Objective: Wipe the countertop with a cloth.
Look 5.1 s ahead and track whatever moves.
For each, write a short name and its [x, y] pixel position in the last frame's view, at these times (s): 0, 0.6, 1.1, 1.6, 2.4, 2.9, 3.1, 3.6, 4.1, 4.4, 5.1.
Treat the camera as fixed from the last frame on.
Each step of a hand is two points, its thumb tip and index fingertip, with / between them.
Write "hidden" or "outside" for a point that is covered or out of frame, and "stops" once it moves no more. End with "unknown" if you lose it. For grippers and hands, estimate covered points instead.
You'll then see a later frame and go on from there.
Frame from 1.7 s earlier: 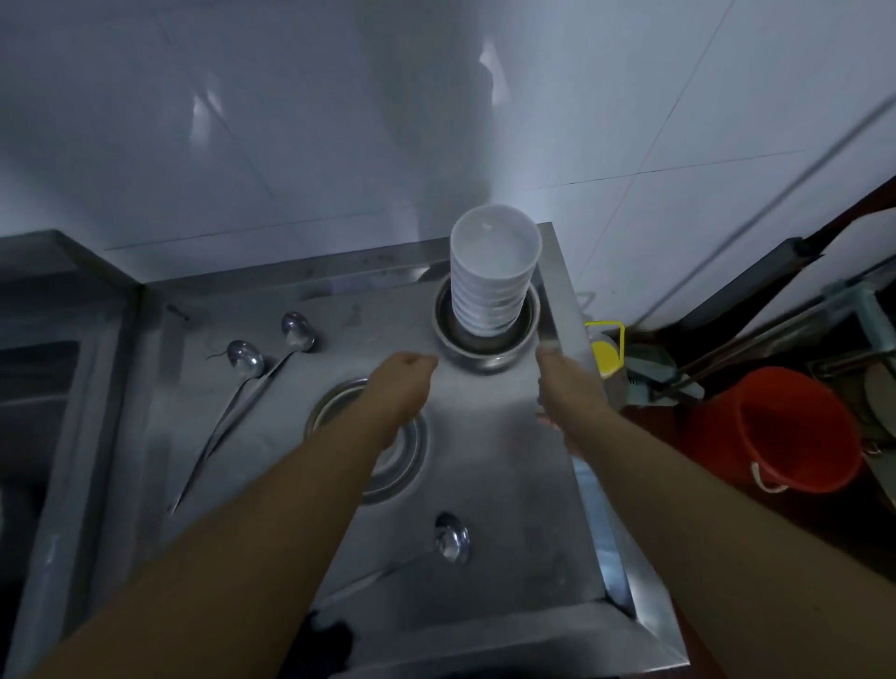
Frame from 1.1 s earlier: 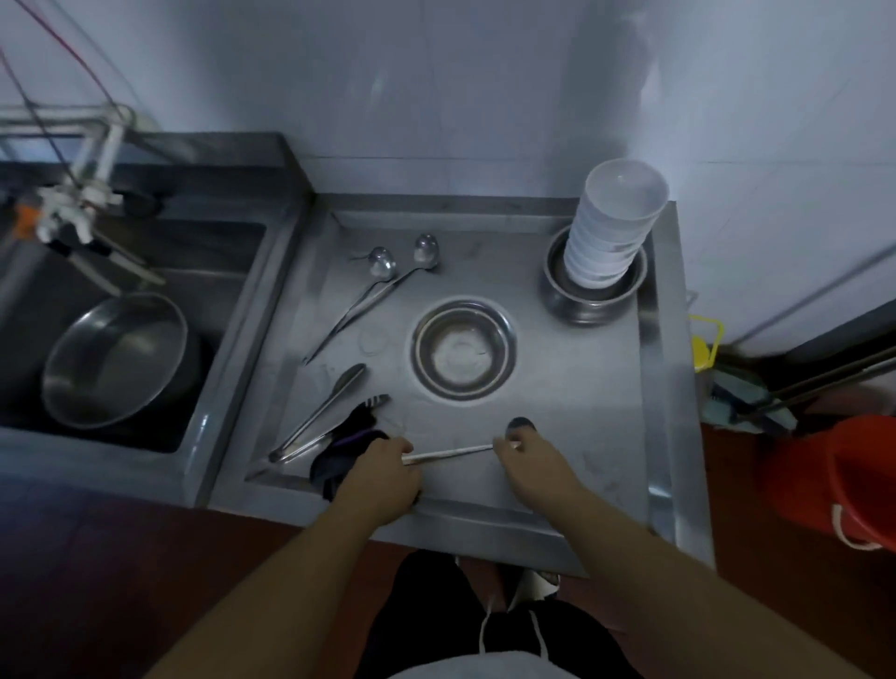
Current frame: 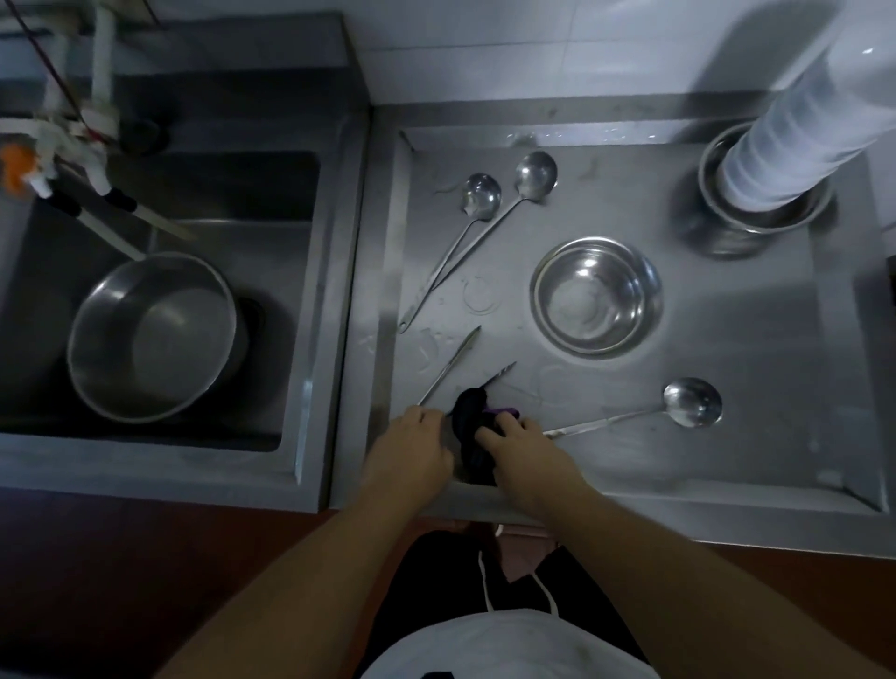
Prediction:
dark cloth with purple patch: [476, 427] [771, 358] [832, 410] [713, 379] [635, 370] [584, 430] [728, 430] [646, 393] [810, 409] [829, 295] [742, 401]
steel ladle: [641, 413] [646, 413] [627, 412] [520, 414] [508, 406] [524, 404] [546, 394] stops
steel tongs: [462, 375] [440, 379] stops
left hand: [442, 442]/[440, 416] [584, 420]/[579, 413] [564, 427]/[572, 422] [458, 430]/[470, 421] [455, 433]/[458, 424] [487, 428]/[495, 405] [503, 420]/[522, 398] [573, 387]/[581, 365] [649, 362]/[655, 343] [675, 362]/[676, 342] [670, 362]/[669, 343]
right hand: [503, 465]/[484, 435] [751, 388]/[752, 353] [820, 439]/[819, 407] [706, 404]/[711, 373] [636, 422]/[634, 373] [575, 481]/[575, 454] [715, 479]/[725, 457] [600, 442]/[601, 408] [801, 471]/[776, 431] [811, 351]/[790, 324] [756, 459]/[719, 429]

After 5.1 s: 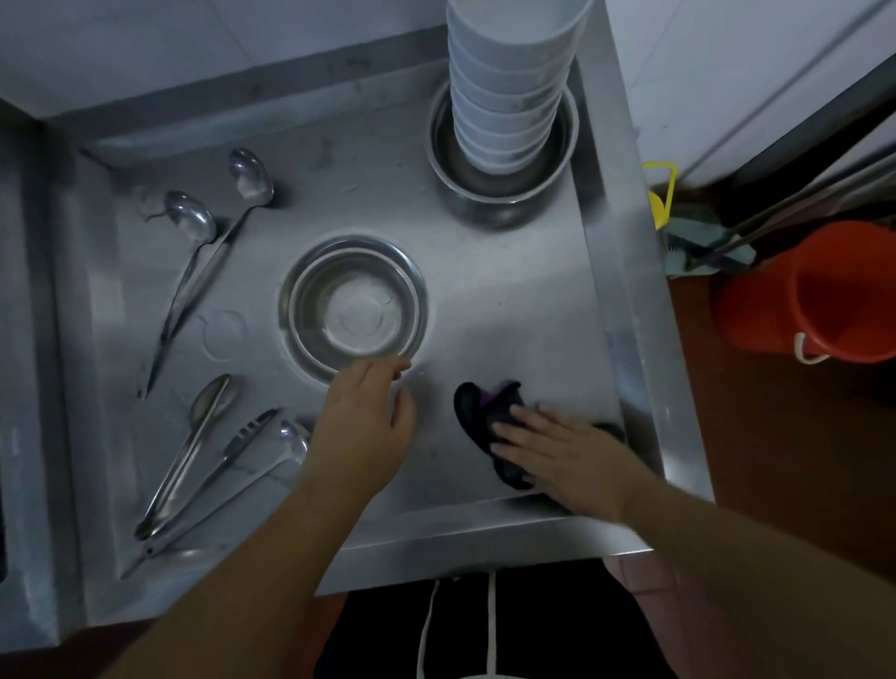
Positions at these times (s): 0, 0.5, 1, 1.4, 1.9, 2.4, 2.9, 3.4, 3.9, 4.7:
dark cloth with purple patch: [490, 420] [440, 303] [555, 243] [521, 332] [540, 232] [543, 225] [542, 88] [462, 172] [443, 129] [550, 316]
steel basin with stack of white bowls: [504, 119] [504, 119] [504, 119] [504, 119] [512, 111] [412, 138] [351, 154] [348, 157] [350, 152] [471, 98]
left hand: [400, 395]/[403, 368] [345, 339]/[346, 315] [319, 327]/[322, 302] [361, 293]/[366, 277] [446, 165]/[442, 181] [362, 172]/[356, 179] [317, 191]/[311, 203] [315, 198]/[316, 200] [314, 203]/[314, 195] [415, 178]/[414, 164]
right hand: [536, 468]/[501, 439] [435, 366]/[434, 329] [535, 291]/[552, 260] [498, 379]/[512, 348] [510, 271]/[530, 241] [510, 270]/[532, 237] [509, 137]/[532, 92] [487, 219]/[467, 184] [462, 193]/[440, 151] [523, 378]/[535, 337]

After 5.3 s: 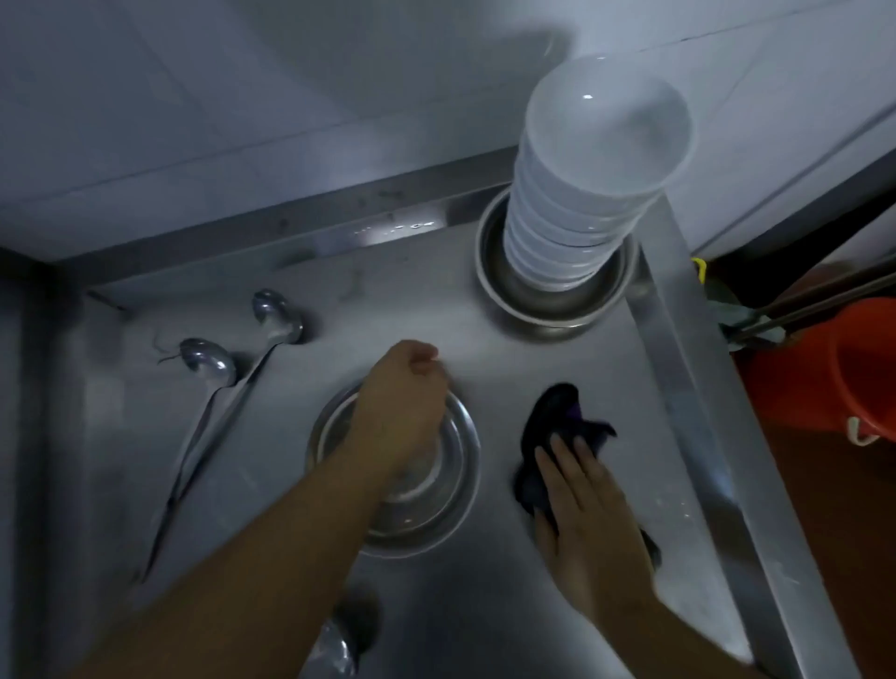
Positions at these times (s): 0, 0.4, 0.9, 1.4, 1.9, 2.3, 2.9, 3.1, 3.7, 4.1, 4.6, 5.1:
dark cloth with purple patch: [557, 431] [436, 253] [405, 271] [342, 279] [290, 327] [452, 282] [452, 578] [586, 448] [660, 594] [395, 665] [521, 620] [515, 637]
steel ladle: [329, 651] [329, 651] [329, 651] [329, 651] [329, 651] [329, 651] [329, 651] [329, 651] [329, 651] [291, 662] [321, 635] [331, 665]
shiny steel ladle: [193, 427] [193, 427] [193, 427] [211, 393] [189, 387] [180, 390] [167, 434] stops
steel ladle: [249, 375] [249, 375] [249, 375] [245, 357] [201, 380] [192, 385] [185, 416] stops
left hand: [432, 361]/[434, 348] [296, 420]/[303, 397] [265, 426]/[280, 388] [245, 440]/[231, 386] [217, 460]/[203, 407] [214, 466]/[208, 409] [308, 561]/[332, 505] [358, 594]/[384, 542] outside/[365, 647] outside outside outside
right hand: [539, 502]/[544, 454] [401, 300]/[425, 255] [400, 330]/[390, 281] [349, 336]/[325, 296] [282, 390]/[271, 343] [437, 344]/[440, 299] outside/[454, 631] [623, 539]/[591, 485] outside/[656, 645] outside outside/[500, 672] outside

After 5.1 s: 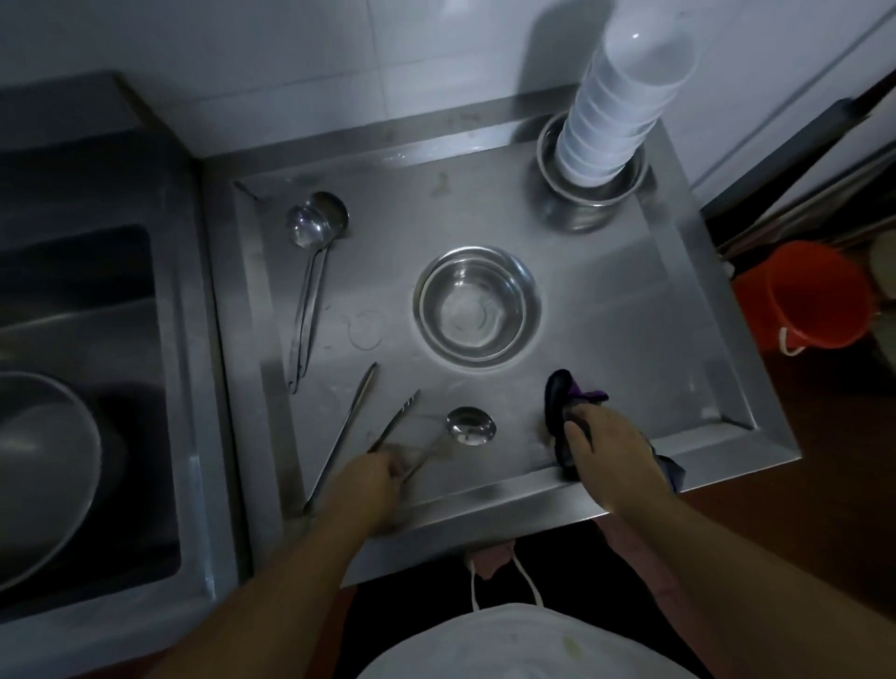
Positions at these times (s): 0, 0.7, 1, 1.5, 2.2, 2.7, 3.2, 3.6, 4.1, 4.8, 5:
dark cloth with purple patch: [571, 409] [607, 442] stops
steel ladle: [437, 448] [589, 330] [611, 319] [614, 312] [623, 313] stops
shiny steel ladle: [304, 287] [304, 287] [304, 287] [304, 287] [304, 287] [306, 274] [305, 267] [317, 265] [323, 264] [343, 279] [361, 280]
steel ladle: [319, 277] [319, 277] [319, 277] [319, 277] [319, 277] [319, 277] [319, 277] [319, 277] [327, 259] [347, 274] [366, 280]
left hand: [393, 477]/[399, 483] [590, 350]/[601, 351] [616, 340]/[627, 339] [617, 337]/[628, 338] [425, 344]/[425, 347] [300, 308]/[291, 313] [299, 301]/[309, 314] [304, 291]/[309, 289] [323, 292]/[319, 301] [347, 305]/[347, 313] [367, 306]/[369, 310]
right hand: [572, 425]/[573, 416] [697, 381]/[685, 382] [719, 370]/[703, 375] [713, 379]/[698, 383] [560, 370]/[554, 377] [498, 387]/[499, 387] [510, 396]/[504, 403] [506, 394]/[505, 405] [518, 417]/[515, 422] [534, 410]/[533, 423] [560, 395]/[555, 410]

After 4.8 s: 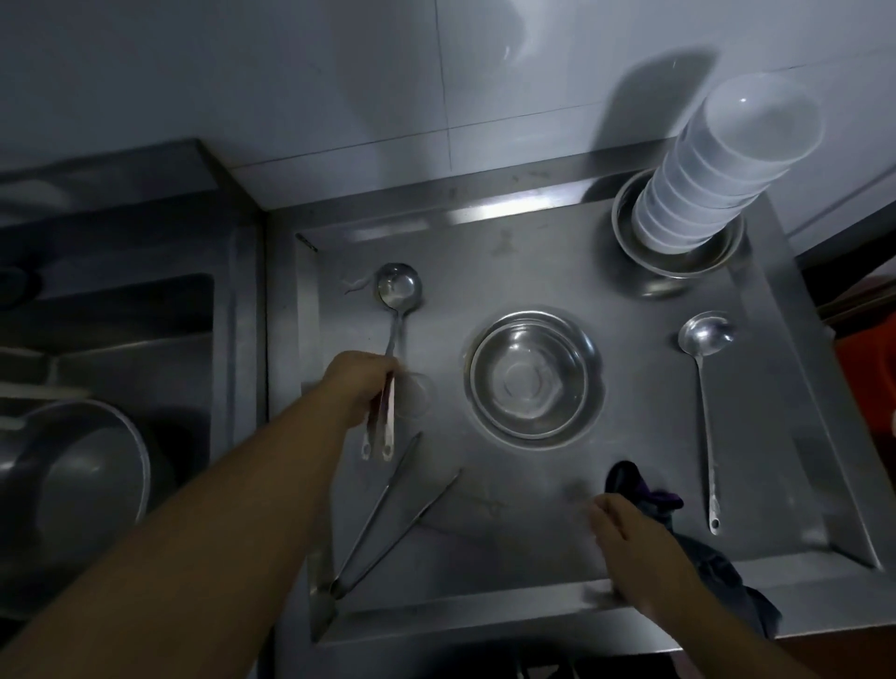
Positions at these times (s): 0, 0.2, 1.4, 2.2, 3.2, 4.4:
shiny steel ladle: [393, 343] [410, 347] [726, 398] [720, 379] [723, 399] [723, 399]
steel ladle: [398, 339] [415, 347] [735, 399] [726, 380] [717, 404] [717, 404]
steel tongs: [392, 518] [392, 518] [392, 518] [392, 518] [392, 518] [441, 456]
left hand: [395, 369]/[394, 378] [415, 372]/[417, 377] [733, 439]/[727, 433] [720, 414]/[719, 418] [574, 465]/[571, 454] [439, 513]/[407, 495]
right hand: [593, 513]/[591, 528] [625, 499]/[619, 517] [857, 516]/[834, 526] [816, 535]/[808, 538] [710, 509]/[710, 530] [623, 521]/[626, 533]

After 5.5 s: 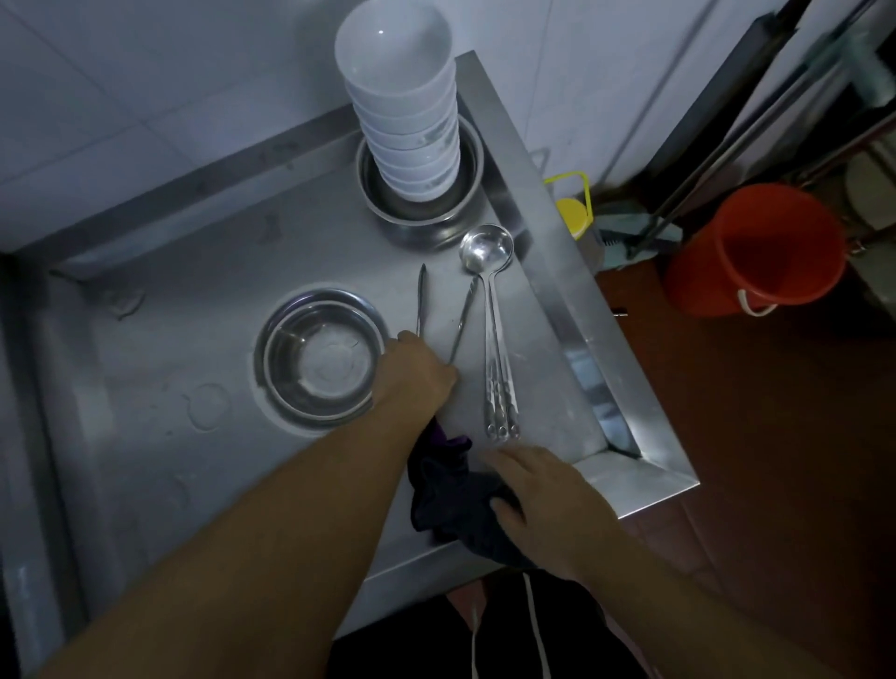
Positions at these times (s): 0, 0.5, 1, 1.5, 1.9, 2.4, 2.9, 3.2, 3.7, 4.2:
dark cloth with purple patch: [455, 497] [436, 475] [448, 513] [447, 509] [402, 498] [281, 504] [238, 557] [167, 541] [114, 492] [251, 550]
steel tongs: [437, 322] [434, 350] [443, 359] [444, 351] stops
left hand: [451, 369]/[411, 349] [402, 440]/[385, 425] [433, 433]/[423, 424] [423, 437]/[407, 418] [274, 530]/[279, 521] [67, 569]/[89, 552] outside outside outside outside/[23, 533]
right hand: [497, 499]/[485, 459] [475, 556]/[453, 500] [466, 537]/[461, 512] [462, 561]/[454, 518] [384, 563]/[388, 516] [241, 566]/[251, 515] [191, 627]/[217, 568] [129, 602]/[134, 549] [84, 557]/[86, 509] [236, 628]/[228, 585]

